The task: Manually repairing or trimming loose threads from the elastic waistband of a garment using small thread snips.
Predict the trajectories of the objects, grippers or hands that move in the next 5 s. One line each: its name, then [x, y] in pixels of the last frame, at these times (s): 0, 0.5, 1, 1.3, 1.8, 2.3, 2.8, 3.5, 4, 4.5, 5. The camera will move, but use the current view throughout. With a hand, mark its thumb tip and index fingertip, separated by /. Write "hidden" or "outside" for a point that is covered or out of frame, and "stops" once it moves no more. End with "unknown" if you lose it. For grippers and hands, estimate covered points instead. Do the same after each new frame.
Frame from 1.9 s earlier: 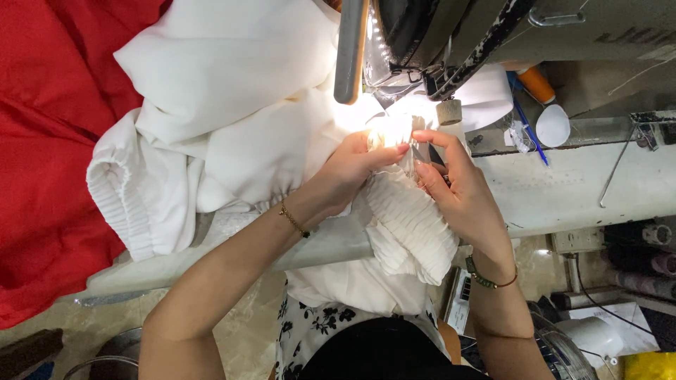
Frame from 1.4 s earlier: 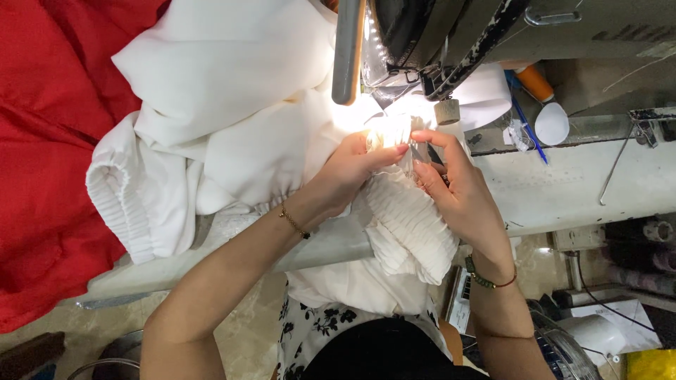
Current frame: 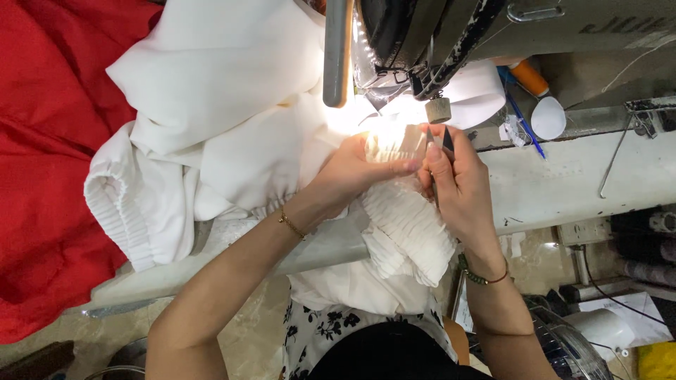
metal thread snips: [444, 153] [433, 160] [430, 157] stops
left hand: [408, 159]/[414, 149] [394, 138]/[395, 133] [396, 147]/[393, 129] [396, 148]/[393, 129] [397, 146]/[389, 122] [396, 147]/[385, 122] [396, 146]/[383, 122] [396, 147]/[385, 118] [394, 146]/[384, 120] [394, 146]/[384, 117] [395, 139]/[384, 119]
right hand: [434, 145]/[421, 135] [422, 157]/[414, 134] [420, 156]/[412, 130] [416, 157]/[412, 132] [418, 157]/[409, 130] [417, 158]/[408, 134] [417, 157]/[408, 133] [419, 154]/[411, 129] [415, 155]/[410, 130] stops

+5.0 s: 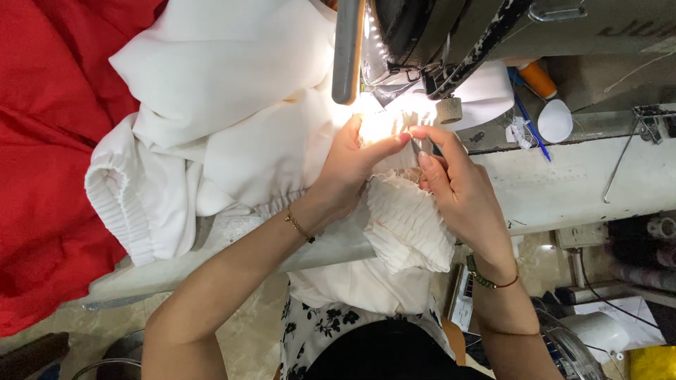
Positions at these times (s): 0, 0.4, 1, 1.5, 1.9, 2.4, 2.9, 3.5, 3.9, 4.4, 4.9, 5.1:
white gathered elastic waistband: [405, 193] [404, 193] [405, 194] [404, 193] [404, 193] [404, 193] [403, 193] [404, 193] [410, 196] [409, 208] [410, 212] [412, 217]
metal thread snips: [435, 158] [436, 159] [435, 159] [437, 158] [435, 157] [434, 157] [434, 156] [442, 156] [466, 172] [457, 159] [464, 179] [462, 186]
left hand: [404, 139]/[393, 119] [400, 140]/[393, 116] [401, 140]/[394, 116] [394, 137]/[388, 119] [391, 134]/[389, 115] [392, 135]/[389, 116] [392, 133]/[391, 115] [393, 134]/[391, 118] [399, 138]/[402, 126] [423, 178]/[421, 154] [424, 172]/[424, 160] [425, 176]/[427, 169]
right hand: [422, 157]/[418, 131] [424, 158]/[420, 131] [423, 162]/[420, 130] [418, 162]/[417, 135] [418, 161]/[417, 133] [420, 156]/[418, 130] [421, 156]/[419, 132] [436, 148]/[417, 135] [422, 171]/[432, 137] [429, 152]/[439, 163] [438, 163]/[452, 167] [438, 169]/[446, 177]

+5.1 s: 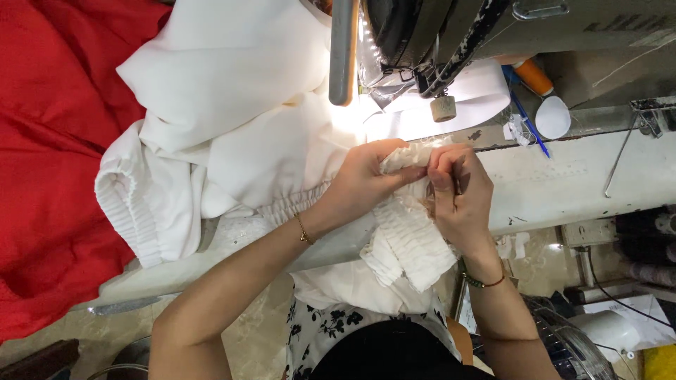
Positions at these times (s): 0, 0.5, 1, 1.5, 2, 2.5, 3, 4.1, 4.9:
white gathered elastic waistband: [409, 213] [404, 214] [392, 214] [399, 222] [445, 203] [420, 205] [422, 199] [419, 200] [430, 203]
metal thread snips: [456, 182] [440, 176] [446, 180] [463, 189] [481, 163] [471, 176] [459, 158] [463, 176] [479, 186]
left hand: [420, 173]/[422, 166] [418, 182]/[395, 173] [405, 178]/[390, 157] [414, 192]/[419, 188] [424, 180]/[410, 195] [429, 171]/[409, 144] [421, 182]/[395, 143] [423, 180]/[390, 132] [428, 191]/[401, 139]
right hand: [433, 166]/[441, 173] [419, 161]/[428, 168] [417, 175]/[418, 188] [440, 189]/[438, 159] [436, 169]/[450, 125] [435, 186]/[434, 174] [440, 163]/[458, 127] [435, 178]/[443, 156] [461, 154]/[453, 162]

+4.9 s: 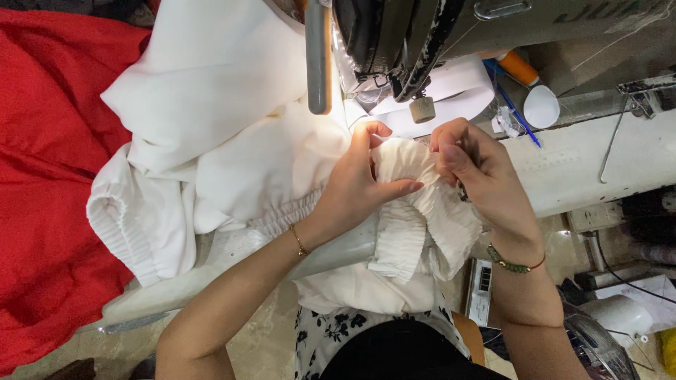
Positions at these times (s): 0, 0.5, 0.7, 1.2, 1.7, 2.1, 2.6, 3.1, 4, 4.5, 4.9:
white gathered elastic waistband: [420, 198] [425, 202] [426, 210] [434, 246] [394, 215] [385, 206] [384, 202] [384, 203] [375, 203] stops
metal thread snips: [467, 177] [510, 172] [488, 198] [520, 211] [468, 207] [510, 163] [475, 136] [478, 141] [479, 153] stops
left hand: [418, 186]/[387, 137] [420, 181]/[397, 153] [408, 165]/[390, 171] [442, 239]/[427, 240] [401, 176]/[406, 175] [394, 161]/[389, 164] [375, 145]/[372, 158] [370, 144]/[360, 151] [363, 143]/[347, 144] [363, 141]/[348, 148] [358, 138]/[352, 153]
right hand: [445, 147]/[440, 156] [469, 169]/[467, 159] [439, 192]/[454, 185] [472, 195]/[504, 216] [477, 138]/[475, 153] [515, 102]/[516, 123] [446, 137]/[459, 111] [443, 137]/[449, 125] [398, 136]/[404, 136] [379, 161]/[394, 135] [376, 157]/[384, 150]

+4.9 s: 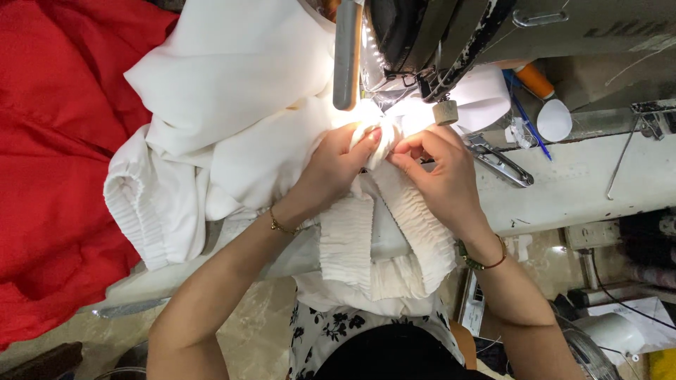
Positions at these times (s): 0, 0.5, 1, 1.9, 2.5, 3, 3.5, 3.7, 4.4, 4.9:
white gathered elastic waistband: [386, 207] [385, 205] [381, 208] [382, 199] [383, 208] [380, 209] [382, 202] [390, 205] [433, 192] [396, 190]
left hand: [376, 137]/[368, 151] [381, 140]/[366, 150] [377, 138]/[370, 147] [378, 137]/[391, 149] [391, 146]/[395, 149] [397, 154]/[400, 163] [389, 143]/[400, 144] [398, 167]/[404, 150] [423, 272]/[427, 242] [391, 152]/[402, 153]
right hand: [393, 158]/[401, 151] [440, 155]/[437, 161] [378, 162]/[395, 171] [437, 154]/[432, 168] [394, 167]/[401, 154] [383, 176]/[410, 188] [410, 163]/[426, 184] [443, 159]/[439, 120] [453, 168]/[462, 164] [421, 176]/[422, 171]

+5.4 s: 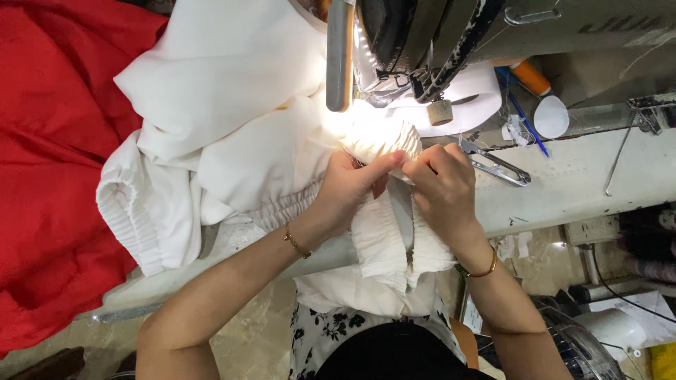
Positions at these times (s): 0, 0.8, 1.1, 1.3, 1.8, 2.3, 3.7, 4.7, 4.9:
left hand: [395, 158]/[394, 171] [389, 151]/[405, 154] [383, 145]/[399, 149] [375, 143]/[385, 154] [378, 139]/[393, 145] [382, 147]/[399, 151] [385, 151]/[399, 157] [390, 153]/[402, 159] [392, 156]/[404, 161]
right hand: [417, 175]/[409, 169] [406, 164]/[412, 141] [412, 160]/[419, 152] [426, 158]/[432, 153] [427, 153]/[429, 152] [409, 163]/[407, 145] [407, 149]/[406, 141] [414, 149]/[415, 140] [411, 153]/[411, 147]

